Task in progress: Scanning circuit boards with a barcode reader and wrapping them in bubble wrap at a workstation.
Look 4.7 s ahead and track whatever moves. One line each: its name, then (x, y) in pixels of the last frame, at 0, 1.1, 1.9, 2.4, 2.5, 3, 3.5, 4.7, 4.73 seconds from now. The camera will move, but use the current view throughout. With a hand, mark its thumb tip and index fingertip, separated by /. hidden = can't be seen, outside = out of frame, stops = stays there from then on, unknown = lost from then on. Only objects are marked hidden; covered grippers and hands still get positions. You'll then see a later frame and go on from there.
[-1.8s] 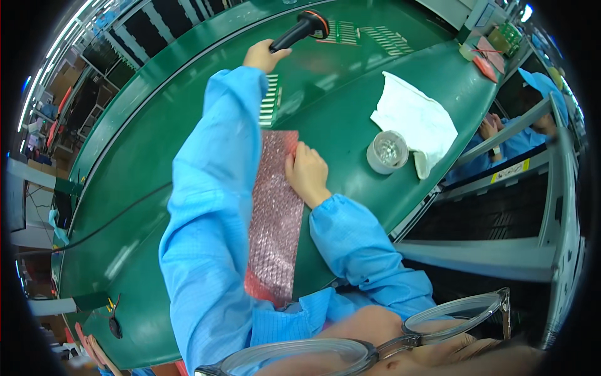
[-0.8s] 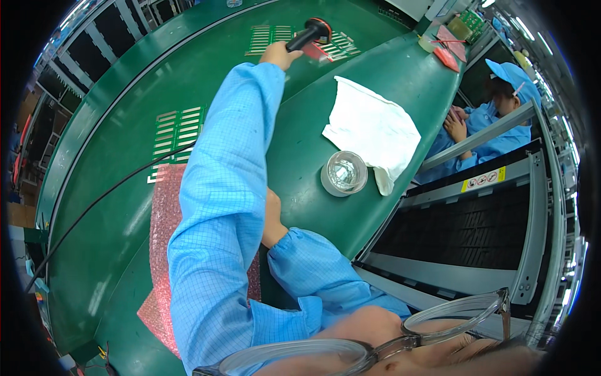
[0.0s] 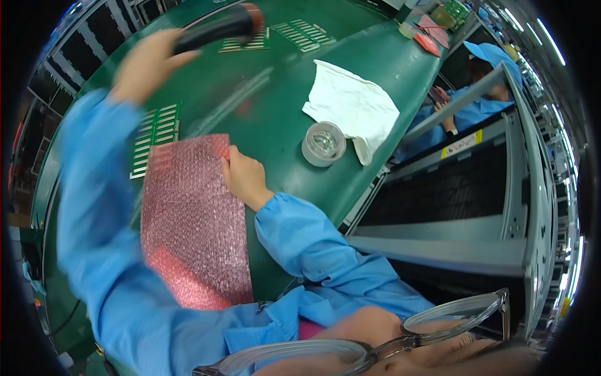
black handheld barcode scanner: (224, 26) (117, 337) stops
pink bubble wrap bag: (194, 218) (232, 187) (214, 259) (220, 256) stops
green circuit board panel: (246, 40) (246, 40) (246, 40) (246, 40) (246, 40) (213, 55) (134, 125) (130, 291) (132, 294)
green circuit board panel: (302, 35) (302, 35) (302, 35) (302, 35) (302, 35) (302, 35) (302, 35) (199, 149) (209, 163)
left hand: (189, 53)/(181, 34) (166, 301)/(150, 295) (160, 314)/(140, 305) (140, 185)/(127, 173) (163, 157)/(153, 146) (168, 140)/(164, 136) (120, 128)/(134, 120) (124, 294)/(122, 279) (125, 297)/(123, 282)
right hand: (224, 158)/(231, 157) (249, 158)/(264, 136) (304, 231)/(331, 208) (218, 74)/(229, 66) (235, 62)/(247, 62) (233, 43)/(235, 45) (155, 77)/(162, 87) (221, 103)/(220, 94) (229, 114)/(227, 106)

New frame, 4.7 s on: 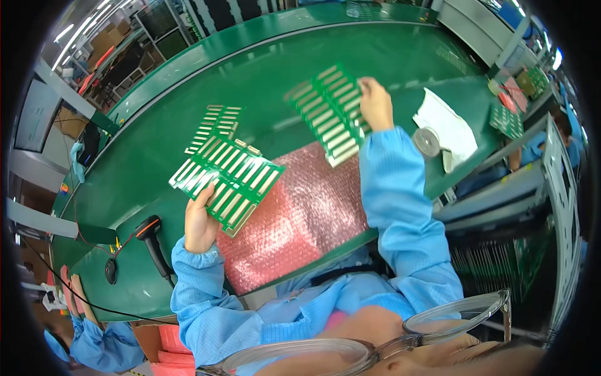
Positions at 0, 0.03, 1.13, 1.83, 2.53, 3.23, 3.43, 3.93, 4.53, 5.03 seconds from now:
pink bubble wrap bag: (293, 214) (293, 214) (294, 204) (291, 204) (290, 199) (294, 199) (291, 200) (294, 205) (301, 186) (293, 179)
green circuit board panel: (226, 181) (227, 184) (325, 295) (301, 305) (284, 277) (254, 241) (250, 236) (237, 231) stops
green circuit board panel: (331, 113) (334, 126) (353, 170) (353, 170) (353, 170) (353, 170) (353, 170) (353, 170) (361, 148) (381, 139)
left hand: (212, 185)/(215, 175) (212, 188)/(215, 178) (257, 274)/(258, 263) (249, 280)/(261, 259) (256, 289)/(268, 265) (256, 287)/(266, 264) (256, 288)/(265, 265) (253, 289)/(266, 268) (328, 243)/(329, 233) (318, 242)/(313, 234)
right hand: (363, 85)/(362, 80) (366, 95)/(365, 90) (365, 236)/(358, 236) (353, 269)/(344, 268) (327, 265)/(322, 258) (294, 251)/(290, 238) (289, 252)/(286, 235) (309, 264)/(308, 267) (394, 144)/(398, 143) (420, 148)/(417, 143)

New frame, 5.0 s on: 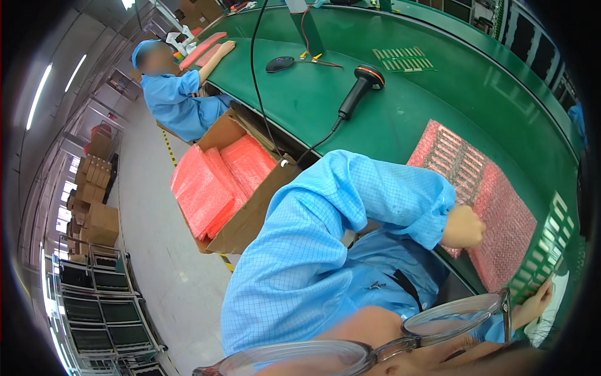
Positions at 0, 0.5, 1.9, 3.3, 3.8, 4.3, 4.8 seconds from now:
pink bubble wrap bag: (477, 196) (476, 192) (478, 185) (474, 184) (478, 191) (473, 205) (478, 206)
green circuit board panel: (543, 249) (510, 291) (476, 263) (497, 217) (503, 220) (502, 232) (505, 230)
left hand: (461, 248)/(465, 239) (492, 224)/(486, 216) (501, 219)/(497, 210) (488, 245)/(486, 234) (477, 253)/(481, 245) (453, 259)/(479, 243) (454, 255)/(478, 243)
right hand: (549, 285)/(548, 281) (519, 306)/(521, 299) (495, 301)/(492, 306) (499, 244)/(505, 240) (475, 201)/(489, 193) (480, 258)/(503, 246) (472, 248)/(497, 230)

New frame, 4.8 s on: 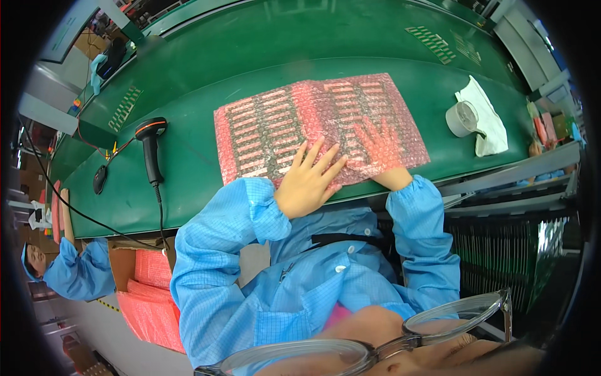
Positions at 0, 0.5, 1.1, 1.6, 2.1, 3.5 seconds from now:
pink bubble wrap bag: (317, 130) (322, 130) (325, 123) (306, 121) (273, 144) (254, 170)
green circuit board panel: (366, 118) (368, 114) (386, 110) hidden hidden hidden
left hand: (336, 188)/(345, 158) (337, 186)/(344, 162) (379, 119)/(352, 106) (332, 119)/(346, 107) (318, 191)/(334, 174) (233, 205)/(215, 170)
right hand: (352, 160)/(357, 125) (369, 159)/(367, 132) (405, 81)/(401, 91) (312, 55)/(303, 60) (234, 86)/(254, 87) (286, 142)/(287, 116)

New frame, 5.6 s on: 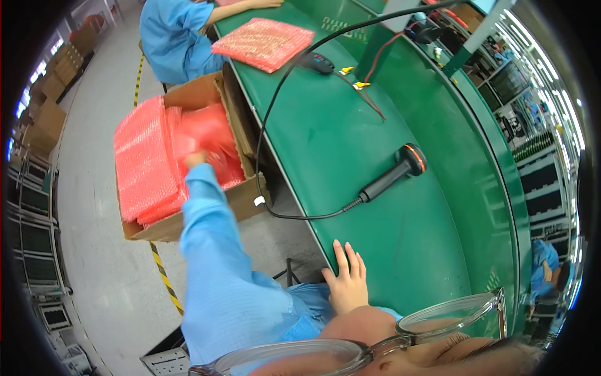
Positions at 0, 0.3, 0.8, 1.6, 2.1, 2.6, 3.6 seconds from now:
black handheld barcode scanner: (396, 170) (396, 170) (396, 170) (396, 170) (396, 170) (396, 170) (396, 67)
stack of pink bubble wrap bags: (208, 141) (187, 179) (260, 314) (411, 312) (411, 316) (415, 300) (393, 215)
left hand: (190, 154)/(193, 159) (185, 241)/(162, 224) (269, 342)/(261, 300) (347, 307)/(363, 273) (396, 280)/(397, 267) (404, 257)/(401, 241) (369, 92)/(359, 76)
right hand: (331, 281)/(329, 276) (300, 297)/(305, 265) (267, 342)/(293, 306) (464, 285)/(464, 279) (432, 316)/(435, 297) (435, 309)/(441, 294) (411, 228)/(418, 225)

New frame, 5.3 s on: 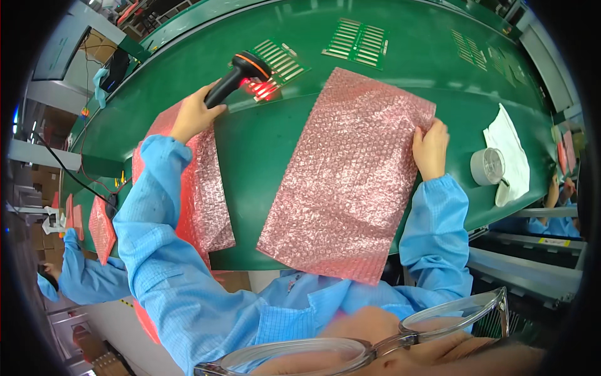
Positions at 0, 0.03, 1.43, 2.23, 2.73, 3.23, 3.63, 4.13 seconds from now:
black handheld barcode scanner: (237, 75) (235, 75) (272, 30) (162, 175) (149, 190) stops
green circuit board panel: (278, 64) (278, 64) (278, 64) (278, 64) (206, 71) (218, 65) (290, 66) (422, 154)
green circuit board panel: (357, 42) (357, 42) (357, 42) (357, 42) (313, 50) (357, 31) (420, 126) (457, 134)
left hand: (225, 106)/(219, 91) (219, 106)/(213, 90) (242, 55)/(241, 37) (167, 208)/(152, 212) (249, 53)/(235, 66) (220, 39)/(218, 44) (275, 6)/(287, 24) (412, 213)/(402, 197)
right hand: (422, 128)/(434, 119) (420, 126)/(434, 114) (361, 133)/(370, 111) (361, 62)/(377, 62) (344, 47)/(344, 51) (388, 21)/(392, 29) (449, 103)/(454, 105) (447, 197)/(454, 188)

